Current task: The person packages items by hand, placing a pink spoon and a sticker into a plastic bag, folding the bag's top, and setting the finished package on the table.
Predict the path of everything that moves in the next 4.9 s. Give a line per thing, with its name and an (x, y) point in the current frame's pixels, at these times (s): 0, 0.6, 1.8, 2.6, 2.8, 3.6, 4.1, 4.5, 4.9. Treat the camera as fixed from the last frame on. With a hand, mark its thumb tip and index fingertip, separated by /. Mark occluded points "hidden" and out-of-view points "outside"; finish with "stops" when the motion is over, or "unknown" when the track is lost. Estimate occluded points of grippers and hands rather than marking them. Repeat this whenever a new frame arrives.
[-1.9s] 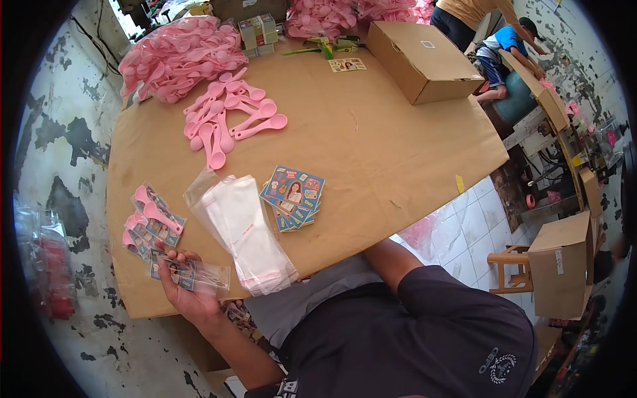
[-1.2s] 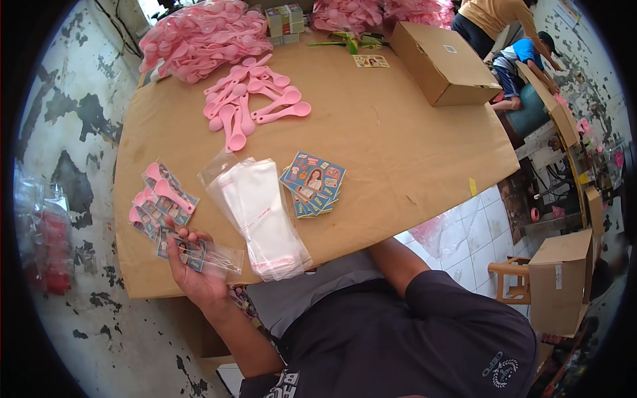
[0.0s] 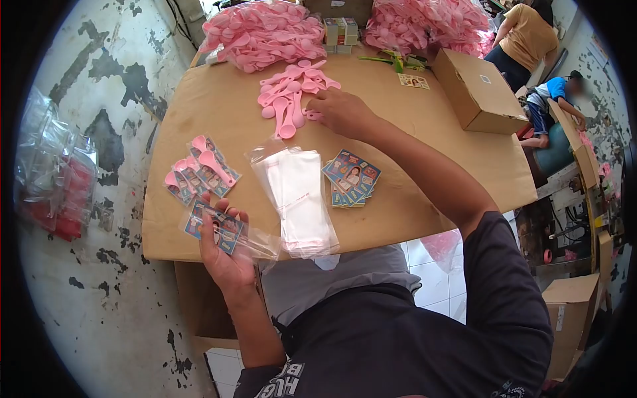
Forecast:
clear plastic bag with blue sticker card: (225, 233) (234, 232) (238, 181) (217, 192) (219, 191) (230, 190) (243, 185) (259, 190) (266, 188)
pink plastic spoon: (325, 101) (320, 97) (314, 191) (298, 201) (299, 195) (296, 200) (289, 194) (270, 193) (269, 185)
left hand: (203, 215)/(205, 193) (213, 215)/(217, 195) (209, 174)/(218, 146) (196, 185)/(200, 157) (200, 185)/(202, 157) (216, 180)/(212, 154) (261, 173)/(231, 148) (255, 182)/(254, 153) (262, 174)/(271, 151)
right hand: (319, 112)/(316, 107) (332, 108)/(324, 103) (347, 195)/(349, 192) (330, 198)/(335, 194) (331, 197)/(336, 194) (329, 202)/(335, 201) (324, 201)/(331, 198) (307, 211)/(309, 203) (306, 208)/(312, 186)

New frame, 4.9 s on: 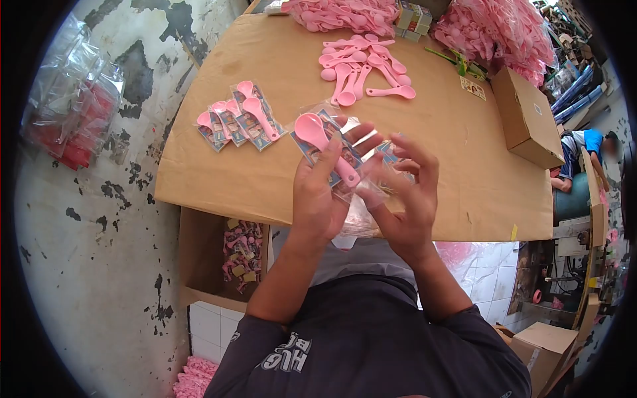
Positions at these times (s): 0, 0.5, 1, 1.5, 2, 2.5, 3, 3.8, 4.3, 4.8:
clear plastic bag with blue sticker card: (328, 151) (354, 167) (373, 185) (369, 203) (387, 208) (372, 189) (377, 192) (389, 200) (364, 166) (251, 125)
pink plastic spoon: (327, 149) (351, 161) (377, 158) (377, 180) (398, 196) (374, 166) (378, 168) (386, 167) (350, 156) (256, 127)
blue sticker card: (388, 154) (388, 154) (388, 154) (388, 154) (388, 154) (388, 154) (388, 154) (388, 154) (397, 154) (404, 154)
left hand: (330, 135)/(342, 114) (342, 136)/(373, 129) (382, 167)/(382, 139) (381, 188)/(372, 133) (390, 206)/(387, 145) (373, 166)/(377, 153) (363, 165)/(369, 148) (372, 176)/(365, 152) (349, 174)/(347, 148) (260, 140)/(263, 115)
right hand: (370, 184)/(384, 163) (380, 177)/(360, 162) (393, 163)/(391, 136) (402, 147)/(412, 127) (423, 142)/(429, 130) (415, 161)/(408, 155) (403, 160)/(394, 152) (406, 181)/(400, 171) (385, 180)/(397, 139) (416, 162)/(423, 150)

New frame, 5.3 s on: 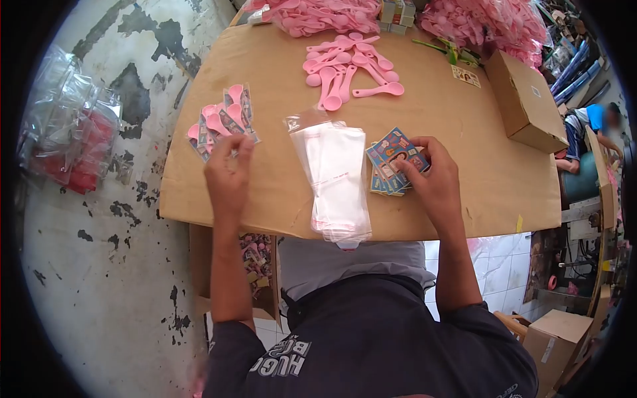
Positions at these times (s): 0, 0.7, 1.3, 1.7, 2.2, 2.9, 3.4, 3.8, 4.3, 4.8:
blue sticker card: (397, 155) (379, 146) (350, 154) (362, 148) (360, 161) (380, 177) (371, 179) (374, 180) (361, 187) (328, 173)
clear plastic bag: (336, 179) (324, 169) (254, 143) (299, 153) (310, 160) (341, 175) (374, 181) (385, 186) (371, 192) (337, 182)
left hand: (254, 139)/(251, 139) (308, 156)/(310, 154) (256, 144)/(260, 136) (300, 154)/(304, 135) (314, 157)/(318, 142) (340, 167)/(345, 150) (363, 178)/(365, 162) (387, 197)/(389, 180) (333, 160)/(310, 107) (334, 161)/(332, 118)
right hand: (401, 158)/(413, 145) (389, 146)/(385, 147) (355, 163)/(354, 156) (370, 152)/(365, 151) (370, 162)/(366, 163) (390, 179)/(383, 173) (403, 183)/(404, 175) (411, 187)/(409, 178) (376, 191)/(385, 199) (353, 187)/(373, 179)

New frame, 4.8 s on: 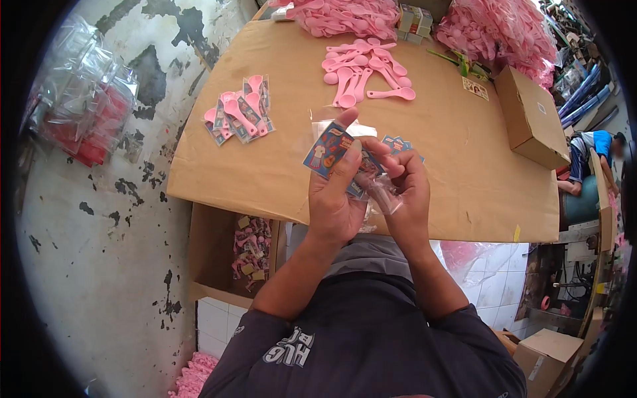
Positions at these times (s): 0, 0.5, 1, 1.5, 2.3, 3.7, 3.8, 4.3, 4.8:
pink plastic spoon: (392, 94) (392, 94) (372, 92) (409, 147) (340, 155) hidden hidden hidden (394, 158)
blue sticker card: (340, 160) (286, 161) (284, 168) (262, 145) (338, 162) (382, 204) (383, 206) (387, 207) (378, 191)
clear plastic bag: (349, 167) (292, 165) (294, 174) (272, 146) (345, 167) (386, 193) (387, 195) (392, 196) (380, 185)
left hand: (349, 146)/(350, 110) (271, 135)/(281, 119) (273, 145)/(284, 127) (236, 127)/(245, 105) (331, 134)/(349, 115) (396, 167)/(386, 137) (397, 173)/(389, 139) (401, 181)/(396, 147) (389, 155)/(387, 150)
right hand: (362, 175)/(382, 171) (395, 126)/(393, 114) (381, 98)/(372, 90) (444, 144)/(443, 147) (373, 177)/(389, 149) (411, 150)/(419, 130) (409, 149)/(414, 129) (423, 145)/(427, 136) (436, 159)/(431, 155)

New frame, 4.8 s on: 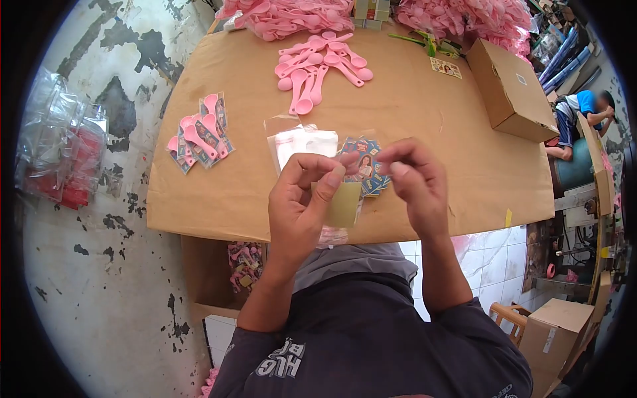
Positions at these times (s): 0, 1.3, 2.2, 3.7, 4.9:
pink plastic spoon: (350, 167) (355, 177) (219, 134) stops
blue sticker card: (339, 204) (365, 208) (220, 137) stops
clear plastic bag: (341, 197) (365, 204) (220, 137) stops
blue sticker card: (365, 164) (365, 164) (364, 163) (389, 138) (357, 166)
clear plastic bag: hidden hidden (309, 184) (298, 178) (346, 157)
left hand: (338, 170)/(338, 162) (348, 187)/(342, 169) (269, 158)/(261, 155) (290, 165)/(290, 157) (337, 152)/(337, 138)
right hand: (398, 162)/(391, 159) (378, 178)/(383, 174) (382, 160)/(397, 137) (393, 151)/(399, 146) (376, 167)/(366, 169)

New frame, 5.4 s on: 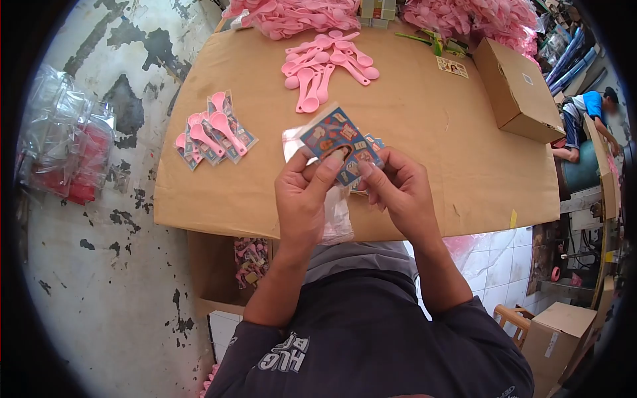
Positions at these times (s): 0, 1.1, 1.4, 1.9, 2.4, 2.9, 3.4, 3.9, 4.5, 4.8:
blue sticker card: (341, 147) (317, 177) (324, 172) (319, 159) (262, 164) stops
clear plastic bag: (338, 146) (330, 184) (336, 180) (336, 172) (267, 168) (268, 172) stops
left hand: (330, 154)/(331, 136) (317, 162)/(294, 107) (327, 157)/(316, 107) (320, 148)/(330, 115) (242, 136)/(254, 117) (235, 142)/(249, 121) (238, 141)/(251, 121) (239, 143)/(250, 124) (246, 145)/(255, 122) (245, 145)/(253, 121)
right hand: (364, 163)/(366, 173) (337, 184)/(355, 182) (338, 185)/(366, 166) (344, 183)/(362, 150) (398, 171)/(395, 162) (432, 150)/(429, 148) (390, 194)/(387, 183) (412, 199)/(409, 189) (367, 215)/(364, 202) (374, 216)/(368, 198)

